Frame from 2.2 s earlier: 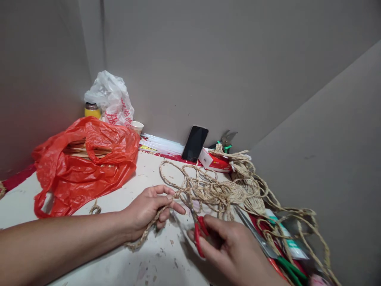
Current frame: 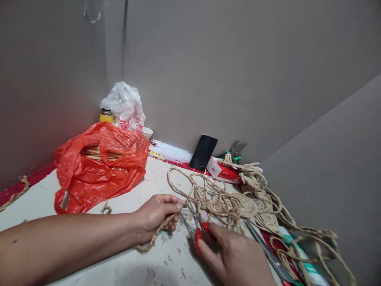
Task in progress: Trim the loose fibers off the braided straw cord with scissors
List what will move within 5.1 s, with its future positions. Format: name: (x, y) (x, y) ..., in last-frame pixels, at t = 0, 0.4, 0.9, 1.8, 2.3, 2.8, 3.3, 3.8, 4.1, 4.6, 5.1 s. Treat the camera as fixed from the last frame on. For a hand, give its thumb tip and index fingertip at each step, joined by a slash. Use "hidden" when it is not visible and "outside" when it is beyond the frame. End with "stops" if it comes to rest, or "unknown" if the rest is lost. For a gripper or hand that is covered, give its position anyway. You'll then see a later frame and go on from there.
small red-handled scissors: (198, 225) (196, 226) (194, 225) (217, 215) (249, 211) (237, 206) (202, 233) (200, 239) (198, 240) (196, 240) (200, 242)
braided straw cord: (185, 204) (185, 204) (184, 203) (189, 221) (206, 228) (194, 213) (189, 211) (187, 213) (186, 216) stops
left hand: (187, 207)/(183, 206) (187, 208)/(183, 205) (184, 211)/(180, 205) (198, 227)/(188, 219) (203, 232)/(196, 236) (193, 217)/(186, 217) (190, 211)/(185, 213) (188, 217)/(185, 215) (185, 218)/(184, 217) (182, 221)/(181, 220) (182, 219)/(182, 218)
right hand: (201, 236)/(211, 246) (198, 235)/(208, 242) (198, 235)/(206, 246) (207, 220)/(193, 222) (251, 209)/(247, 236) (232, 209)/(213, 214) (205, 248)/(216, 262) (203, 251)/(216, 263) (202, 250)/(216, 267) (200, 251)/(214, 269) (206, 252)/(220, 277)

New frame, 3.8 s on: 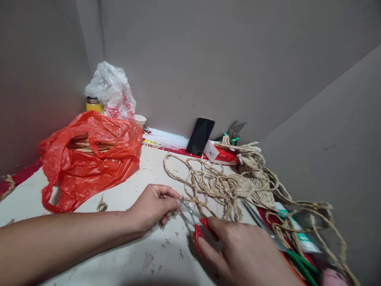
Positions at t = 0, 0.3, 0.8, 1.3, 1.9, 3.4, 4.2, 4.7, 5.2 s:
small red-handled scissors: (196, 222) (195, 223) (192, 224) (196, 225) (196, 226) (207, 208) (255, 191) (240, 189) (234, 190)
braided straw cord: (182, 199) (181, 202) (180, 203) (180, 202) (183, 206) (185, 201) (204, 219) (197, 202) (194, 198)
left hand: (183, 203)/(181, 201) (181, 204)/(180, 204) (177, 207)/(177, 207) (177, 206)/(177, 204) (182, 209)/(180, 209) (185, 200)/(182, 205) (204, 221)/(201, 229) (192, 207)/(195, 214) (192, 206)/(188, 207)
right hand: (200, 234)/(212, 243) (198, 233)/(212, 247) (197, 233)/(211, 249) (202, 235)/(216, 256) (201, 236)/(217, 255) (196, 217)/(198, 234) (238, 192)/(225, 191) (227, 191)/(212, 188) (220, 194)/(206, 189)

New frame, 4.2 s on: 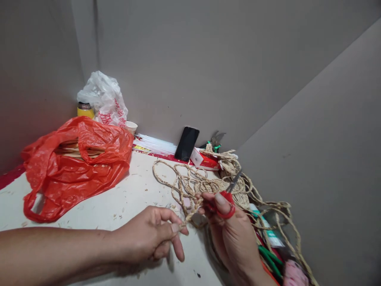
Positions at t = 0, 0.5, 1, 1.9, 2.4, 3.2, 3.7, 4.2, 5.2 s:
small red-handled scissors: (228, 193) (218, 192) (213, 193) (183, 215) (181, 219) (199, 197) (200, 196) (205, 197) (207, 197)
braided straw cord: (187, 219) (181, 204) (179, 201) (170, 193) (170, 196) (174, 203) (179, 214) stops
left hand: (186, 221)/(184, 229) (177, 209)/(179, 215) (177, 208)/(173, 210) (170, 201)/(167, 199) (171, 203)/(167, 203) (173, 202)/(170, 210) (182, 210)/(177, 224) (185, 219)/(174, 220) (182, 211)/(177, 218)
right hand: (215, 194)/(205, 194) (206, 194)/(195, 192) (201, 197)/(190, 193) (187, 225)/(195, 229) (184, 230)/(196, 241) (189, 202)/(182, 202) (194, 201)/(179, 204) (199, 199)/(183, 202) (200, 203)/(186, 201)

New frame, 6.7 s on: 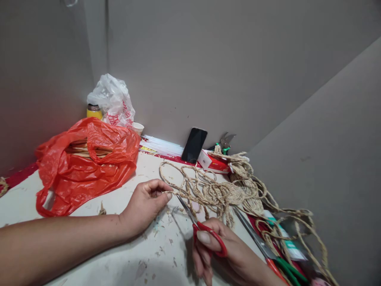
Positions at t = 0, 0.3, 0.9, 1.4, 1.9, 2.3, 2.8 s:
small red-handled scissors: (196, 223) (196, 223) (196, 221) (198, 219) (201, 220) (189, 219) (188, 225)
braided straw cord: (176, 192) (176, 193) (176, 197) (178, 198) (175, 194) (178, 196) (178, 200)
left hand: (175, 195)/(172, 193) (174, 196)/(172, 195) (171, 200)/(174, 199) (172, 202)/(176, 203) (175, 197)/(171, 195) (176, 201)/(172, 203) (175, 205)/(174, 205)
right hand: (195, 231)/(207, 271) (197, 229)/(209, 269) (198, 221)/(206, 259) (204, 216)/(214, 258) (192, 230)/(207, 255) (193, 233)/(204, 246) (194, 234)/(205, 247)

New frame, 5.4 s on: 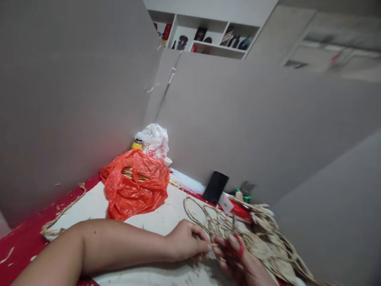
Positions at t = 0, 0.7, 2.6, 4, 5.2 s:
small red-handled scissors: hidden (227, 256) (250, 206) (238, 201) (207, 261)
braided straw cord: (213, 245) (218, 252) (207, 241) (206, 233) (202, 233)
left hand: (215, 250)/(210, 249) (226, 258)/(217, 263) (149, 196)/(158, 181) (202, 240)/(200, 241) (201, 238)/(198, 236)

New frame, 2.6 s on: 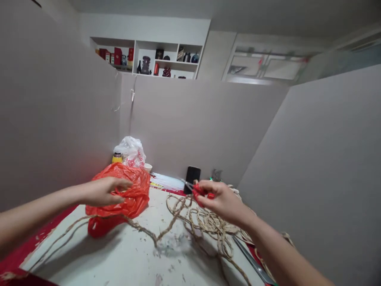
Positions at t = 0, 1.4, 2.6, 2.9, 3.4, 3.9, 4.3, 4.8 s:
small red-handled scissors: (195, 189) (200, 189) (185, 248) (186, 249) (192, 246) (186, 255) stops
braided straw cord: (170, 226) (178, 223) (177, 224) stops
left hand: (122, 202)/(130, 188) (174, 229)/(175, 231) (176, 228)/(176, 229) (176, 230)/(177, 230) (174, 228)/(175, 228) (171, 228)/(171, 226) stops
right hand: (196, 193)/(199, 202) (192, 190)/(189, 188) (188, 254)/(196, 266) (189, 255)/(197, 270) (193, 251)/(202, 268) (190, 261)/(199, 272) (189, 259)/(198, 270) (188, 256)/(196, 271)

